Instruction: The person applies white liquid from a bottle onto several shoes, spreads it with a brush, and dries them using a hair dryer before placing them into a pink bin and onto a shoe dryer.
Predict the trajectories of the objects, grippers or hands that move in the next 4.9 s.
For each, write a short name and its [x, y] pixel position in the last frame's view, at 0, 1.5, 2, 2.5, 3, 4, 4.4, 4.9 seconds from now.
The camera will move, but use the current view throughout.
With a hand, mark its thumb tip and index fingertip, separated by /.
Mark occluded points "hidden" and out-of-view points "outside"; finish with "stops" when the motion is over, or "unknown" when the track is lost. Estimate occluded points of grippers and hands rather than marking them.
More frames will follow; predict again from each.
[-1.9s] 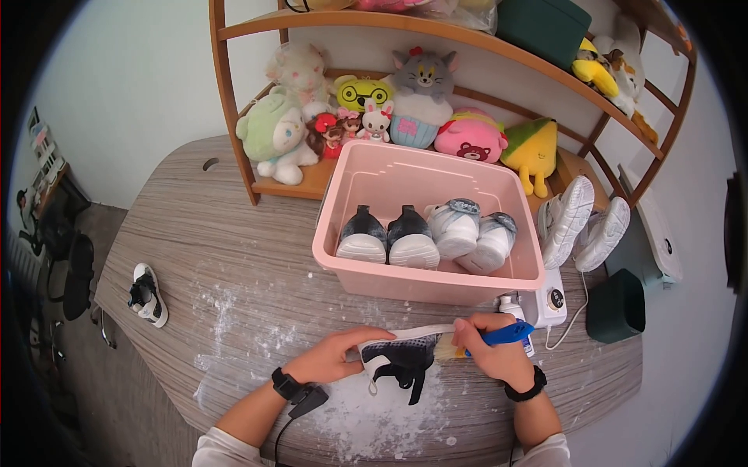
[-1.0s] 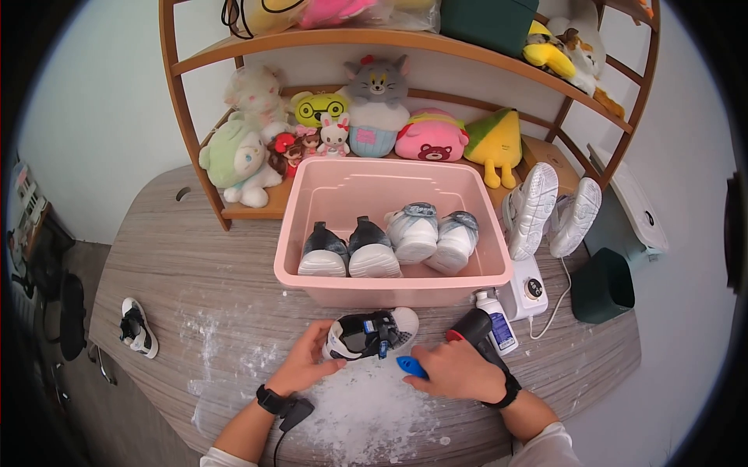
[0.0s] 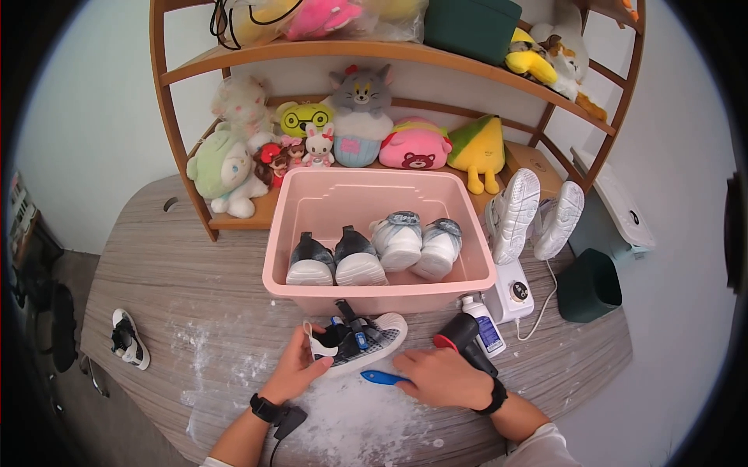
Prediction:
black and white strap sneaker: [356, 342] [356, 343] [366, 356] stops
blue-handled paintbrush: [393, 379] [412, 383] stops
white bottle with blue label: [484, 326] [501, 328] [461, 345] [453, 348] [457, 357] [451, 369] [445, 376] [431, 389]
left hand: [333, 362]/[325, 329] [334, 364]/[324, 337] [342, 388]/[330, 368] stops
right hand: [405, 383]/[408, 368] [492, 344]/[512, 326] [464, 358]/[482, 338] [451, 363]/[468, 338] [456, 364]/[467, 346] [448, 378]/[460, 357] [442, 390]/[456, 365] [426, 406]/[438, 384]

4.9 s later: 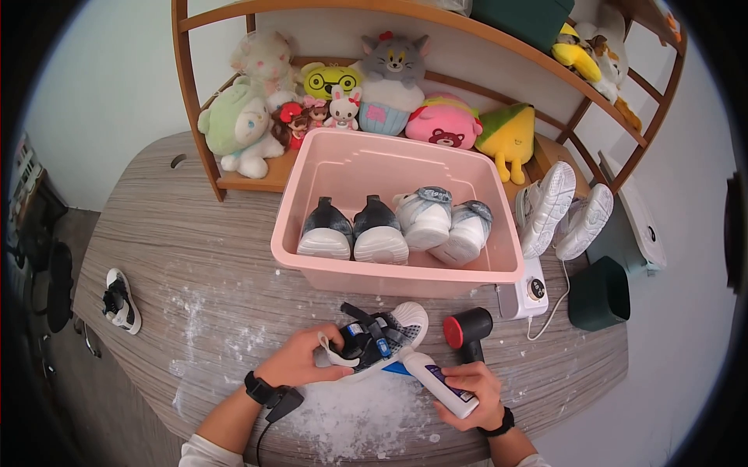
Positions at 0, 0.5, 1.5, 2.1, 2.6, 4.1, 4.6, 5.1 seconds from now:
black and white strap sneaker: [379, 339] [376, 338] [376, 338] [376, 341] [378, 340] [361, 324] [365, 332] [363, 337]
white bottle with blue label: [441, 384] [417, 399] [405, 407] [388, 415] [345, 432] [459, 358] [464, 342] [471, 345]
left hand: [348, 373]/[335, 352] [348, 372]/[335, 350] [349, 372]/[337, 349] [350, 373]/[339, 350] [352, 374]/[338, 352] [319, 346]/[321, 333] [325, 351]/[330, 337] [320, 347]/[339, 310]
right hand: [432, 401]/[449, 379] [413, 419]/[423, 398] [398, 430]/[395, 403] [378, 441]/[379, 412] [347, 417]/[334, 403] [423, 356]/[439, 334] [434, 343]/[444, 331] [442, 340]/[451, 327]

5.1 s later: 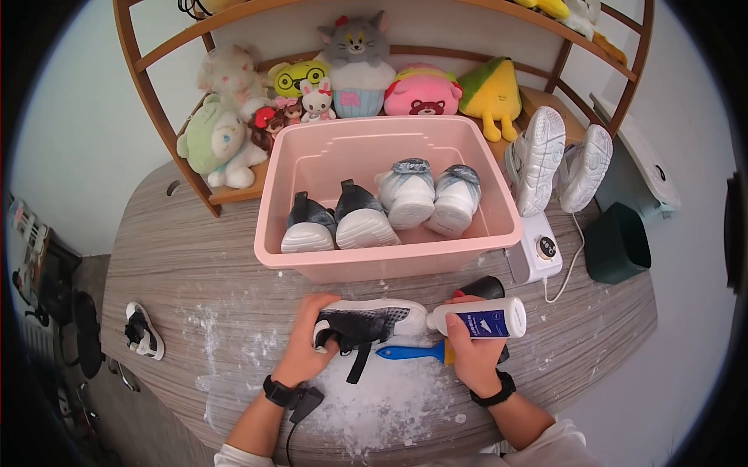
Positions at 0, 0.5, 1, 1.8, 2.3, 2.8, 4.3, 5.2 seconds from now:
black and white strap sneaker: [368, 325] [371, 343] [353, 337] [348, 393] [346, 393] [346, 393] [352, 364] [352, 362]
white bottle with blue label: [479, 319] [474, 332] [454, 356] [443, 340] [436, 361] [435, 373] [421, 397] [422, 401]
left hand: [329, 341]/[338, 302] [332, 350]/[349, 317] [330, 327]/[332, 301] [346, 362]/[357, 350] [348, 363]/[360, 352] [346, 362]/[358, 350] [338, 329]/[339, 332] [334, 330]/[338, 328]
right hand: [447, 317]/[455, 302] [434, 336]/[444, 319] [411, 373]/[415, 353] [414, 360]/[409, 333] [397, 386]/[386, 354] [390, 390]/[385, 360] [384, 409]/[371, 385] [384, 411]/[371, 387]

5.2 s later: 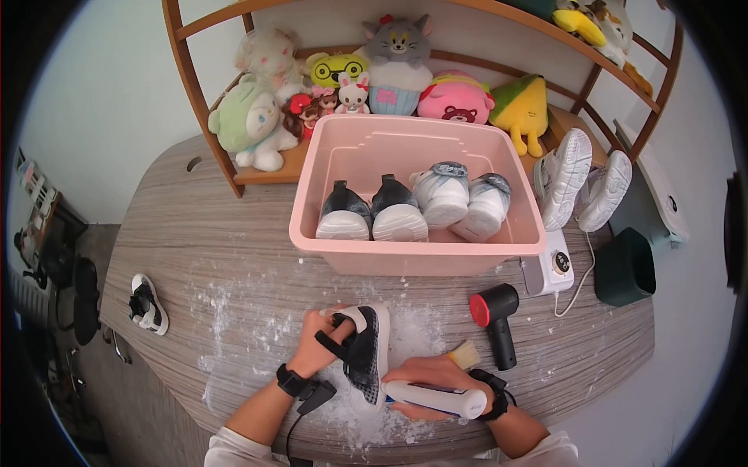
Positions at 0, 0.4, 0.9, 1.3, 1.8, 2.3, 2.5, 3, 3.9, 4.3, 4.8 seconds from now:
black and white strap sneaker: [366, 355] [359, 380] [359, 379] [372, 354] [382, 344] [388, 344] [387, 342] [390, 326] [394, 336] [392, 335] [401, 342]
white bottle with blue label: [436, 398] [438, 393] [466, 363] [556, 312] [524, 291] [522, 286] stops
black and red hair dryer: [496, 315] [496, 315] [496, 315] [496, 315] [496, 315] [496, 315] [496, 315] [500, 309] [499, 313] [502, 324] [486, 335]
left hand: [352, 322]/[355, 320] [356, 345]/[368, 336] [355, 348]/[371, 337] [351, 326]/[364, 307] [356, 319]/[363, 294] [351, 314]/[347, 301] [350, 313]/[345, 306] [353, 312]/[348, 305] [369, 333]/[359, 308] [372, 348]/[368, 311] [382, 355]/[379, 318]
right hand: [397, 405]/[388, 380] [398, 385]/[396, 358] [426, 361]/[431, 332] [520, 316]/[532, 302] [521, 312]/[537, 302] [524, 310]/[538, 305] [525, 309]/[539, 304] [511, 317]/[527, 301] [484, 334]/[519, 288] [496, 342]/[510, 294] [475, 367]/[488, 308]

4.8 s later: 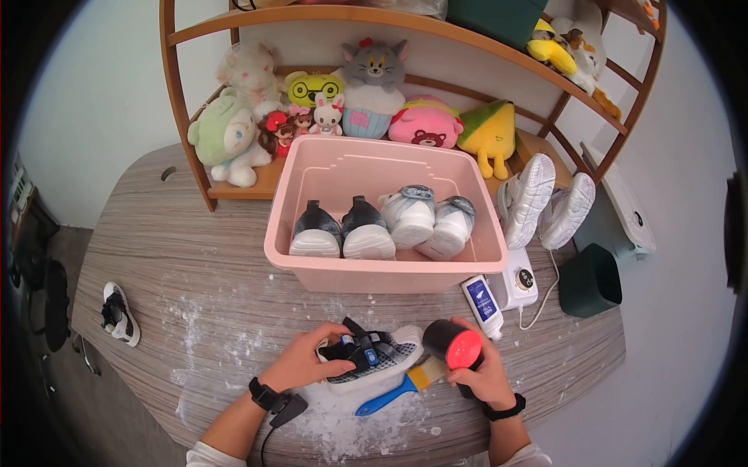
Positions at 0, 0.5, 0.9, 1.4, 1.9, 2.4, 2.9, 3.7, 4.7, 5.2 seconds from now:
black and white strap sneaker: [370, 356] [376, 344] [382, 350] [379, 346] [379, 344] [377, 344] [377, 341] [378, 337] [377, 332] [378, 331]
black and red hair dryer: [453, 348] [458, 338] [459, 335] [454, 342] [451, 347] [427, 371] [411, 376] [403, 384] [427, 359] [408, 371]
left hand: [353, 368]/[349, 333] [360, 375]/[355, 329] [363, 384]/[365, 340] [361, 378]/[360, 339] [357, 370]/[353, 340] [358, 368]/[354, 344] stops
right hand: [444, 377]/[454, 323] [463, 354]/[453, 338] [466, 339]/[454, 336] [456, 354]/[451, 345] [442, 375]/[445, 333] [417, 407]/[426, 342] [400, 413]/[413, 354] [389, 418]/[408, 360] [411, 391]/[430, 346] [400, 403]/[416, 351]

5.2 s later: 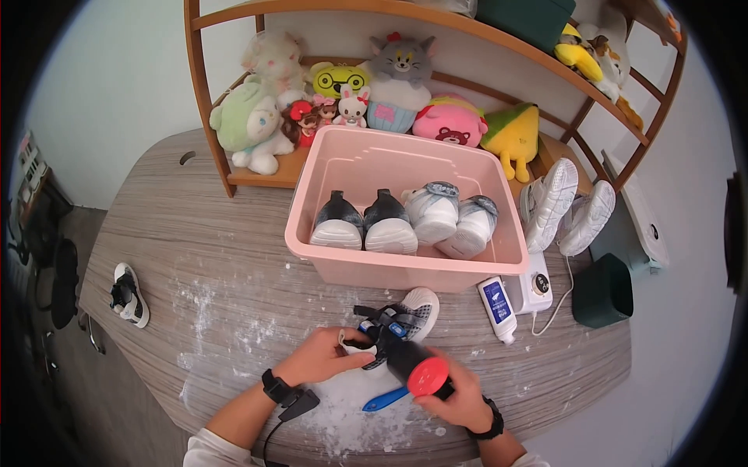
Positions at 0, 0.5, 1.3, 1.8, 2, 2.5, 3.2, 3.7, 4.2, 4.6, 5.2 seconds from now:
black and white strap sneaker: [393, 327] [394, 329] [394, 324] [393, 317] [390, 316] [372, 320] [360, 349] [360, 374] [369, 386] stops
black and red hair dryer: [420, 369] [448, 343] [466, 330] [481, 328] [468, 333] [451, 350] [424, 397] [415, 393] [414, 367] [413, 380] [415, 334]
left hand: [370, 359]/[368, 344] [370, 361]/[366, 345] [367, 366]/[363, 348] [345, 346]/[350, 349] [341, 344]/[345, 346] [332, 326]/[328, 301] [335, 325]/[340, 309] [341, 340]/[352, 325] [351, 352]/[363, 339] [353, 351]/[361, 339] [358, 353]/[362, 338]
right hand: [409, 401]/[430, 350] [435, 370]/[453, 335] [467, 340]/[465, 326] [483, 340]/[479, 323] [469, 348]/[470, 328] [452, 372]/[453, 345] [436, 425]/[424, 378] [426, 421]/[421, 386] [415, 399]/[419, 371] [420, 402]/[420, 379] [419, 355]/[423, 345]

